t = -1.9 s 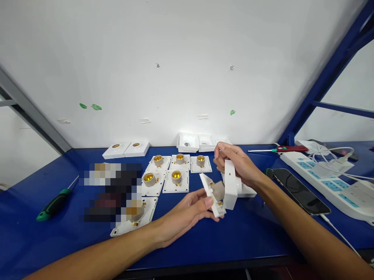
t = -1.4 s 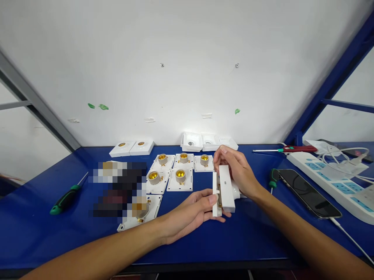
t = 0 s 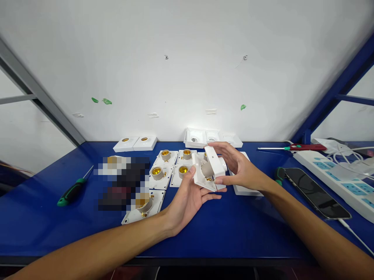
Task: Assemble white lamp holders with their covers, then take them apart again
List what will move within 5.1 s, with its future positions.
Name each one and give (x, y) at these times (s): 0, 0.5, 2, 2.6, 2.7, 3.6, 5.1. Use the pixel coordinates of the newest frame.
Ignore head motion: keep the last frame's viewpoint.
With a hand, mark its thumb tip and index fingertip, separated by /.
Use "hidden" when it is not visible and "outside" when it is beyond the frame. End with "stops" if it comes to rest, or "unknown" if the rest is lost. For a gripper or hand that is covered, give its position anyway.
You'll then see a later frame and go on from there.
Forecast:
white lamp holder base with brass socket: (204, 172) (204, 171) (203, 171) (201, 172) (201, 171) (206, 174) (211, 180)
white square cover with round hole: (216, 164) (218, 163) (220, 162) (214, 168) (212, 169) (215, 172) (220, 178)
left hand: (196, 165)/(214, 163) (195, 164)/(212, 160) (193, 162)/(211, 160) (198, 166)/(217, 167) (199, 167)/(217, 169) (207, 172)/(222, 174) (212, 179)/(218, 187)
right hand: (213, 184)/(207, 147) (215, 182)/(208, 146) (216, 179)/(211, 148) (212, 190)/(206, 157) (210, 194)/(204, 160) (218, 199)/(203, 163) (208, 206)/(195, 168)

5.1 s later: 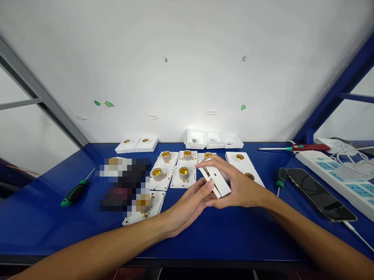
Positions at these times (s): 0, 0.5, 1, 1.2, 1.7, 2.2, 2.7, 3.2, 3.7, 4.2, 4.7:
white lamp holder base with brass socket: (210, 181) (211, 184) (210, 184) (210, 182) (226, 174) (221, 174) (215, 183) (208, 172) (208, 175) hidden hidden
white square cover with round hole: (219, 179) (219, 181) (219, 181) (218, 179) hidden hidden hidden (215, 172) stops
left hand: (211, 180)/(218, 188) (205, 171)/(225, 173) (205, 173)/(223, 176) (203, 172)/(221, 173) (213, 179)/(220, 182) (222, 192)/(227, 194) (232, 209)/(229, 191) (212, 187)/(205, 166) (217, 197)/(212, 168) (218, 202)/(213, 169) (216, 194)/(211, 168)
right hand: (207, 207)/(193, 169) (207, 205)/(198, 170) (209, 204)/(194, 171) (210, 200)/(194, 171) (231, 168)/(210, 149) (227, 165)/(207, 151) (220, 182)/(202, 158) (208, 184)/(200, 157) (209, 185)/(197, 158) (206, 186)/(195, 158) (205, 181)/(197, 155)

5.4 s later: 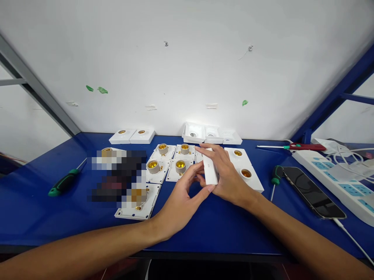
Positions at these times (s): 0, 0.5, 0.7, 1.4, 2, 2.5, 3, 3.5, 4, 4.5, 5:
white square cover with round hole: (210, 169) (209, 162) (206, 163) (204, 160) (217, 147) (220, 152) (216, 182) (214, 178) (215, 179) (216, 161) (215, 155)
white lamp holder base with brass socket: (205, 155) (205, 155) (205, 155) (205, 155) (205, 155) (205, 155) (205, 155) (205, 155) (207, 154) (228, 140) (229, 139)
left hand: (213, 184)/(208, 163) (205, 174)/(206, 161) (210, 175)/(210, 163) (197, 166)/(202, 162) (218, 186)/(214, 190) (211, 189)/(216, 189) (208, 187)/(214, 192) (214, 205)/(221, 208) (215, 210)/(225, 203) (219, 188)/(228, 180) (219, 174)/(224, 170)
right hand: (201, 175)/(194, 149) (200, 177)/(199, 141) (197, 178)/(196, 145) (202, 168)/(200, 154) (221, 148)/(212, 140) (222, 146)/(218, 142) (213, 182)/(208, 172) (213, 156)/(208, 151) (210, 152)/(208, 154) (231, 140)/(227, 141) (231, 140)/(226, 140)

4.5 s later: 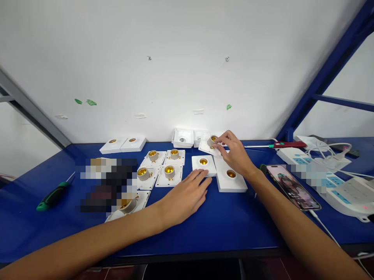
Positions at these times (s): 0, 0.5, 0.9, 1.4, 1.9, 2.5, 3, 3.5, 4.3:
white lamp holder base with brass socket: (212, 145) (212, 143) (195, 162) (189, 176) (191, 179) (183, 178) (182, 178) (187, 175) (182, 185)
white square cover with round hole: (183, 138) (183, 138) (183, 138) (183, 138) (183, 138) (182, 138) (194, 128) (236, 161) (203, 178)
left hand: (206, 190)/(214, 182) (205, 177)/(210, 172) (205, 178)/(189, 156) (204, 187)/(195, 168) (204, 189)/(194, 170) (200, 184)/(188, 171) (201, 185)/(189, 173) (202, 184)/(191, 168) (205, 200)/(197, 168)
right hand: (216, 144)/(213, 145) (215, 144)/(212, 145) (199, 161)/(200, 161) (197, 172)/(198, 172) (202, 155)/(202, 161) (185, 147)/(183, 144) (193, 135)/(196, 136) (215, 141)/(219, 143) (193, 154)/(194, 166)

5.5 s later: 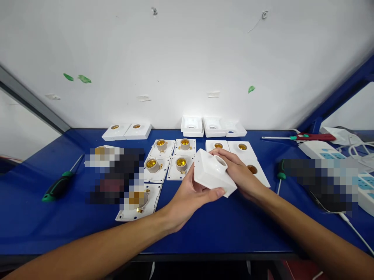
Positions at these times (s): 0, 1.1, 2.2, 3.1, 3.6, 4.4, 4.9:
white lamp holder base with brass socket: hidden (194, 162) (210, 170) (220, 176) (209, 176) (208, 171) (213, 170)
white square cover with round hole: (214, 173) (199, 159) (210, 161) (223, 166) (207, 167) (207, 163) (212, 165)
left hand: (227, 188)/(213, 159) (196, 156)/(211, 163) (203, 169)/(196, 154) (203, 170)/(205, 165) (205, 172)/(203, 160) (215, 172)/(205, 163) (210, 172)/(201, 167)
right hand: (212, 154)/(212, 163) (207, 174)/(202, 155) (218, 160)/(213, 151) (225, 162)/(217, 154) (218, 165)/(212, 157) (222, 178)/(220, 164) (220, 172)/(217, 158)

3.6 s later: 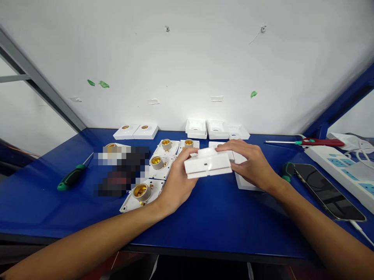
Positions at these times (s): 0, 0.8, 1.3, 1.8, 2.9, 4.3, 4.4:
white square cover with round hole: (207, 161) (207, 156) (211, 158) (211, 159) (221, 165) (226, 173) (226, 173)
white lamp holder base with brass socket: (183, 161) (183, 161) (183, 161) (183, 161) hidden (209, 158) (208, 167)
left hand: (206, 168)/(205, 157) (215, 167)/(207, 159) (210, 167)/(202, 162) (209, 166)/(202, 163) (207, 156)/(206, 149) (218, 169)/(198, 141) (223, 178)/(213, 152)
right hand: (218, 162)/(213, 153) (222, 172)/(221, 160) (220, 168)/(218, 154) (215, 168)/(210, 149) (221, 164)/(216, 154) (220, 147)/(215, 148) (217, 152)/(212, 151)

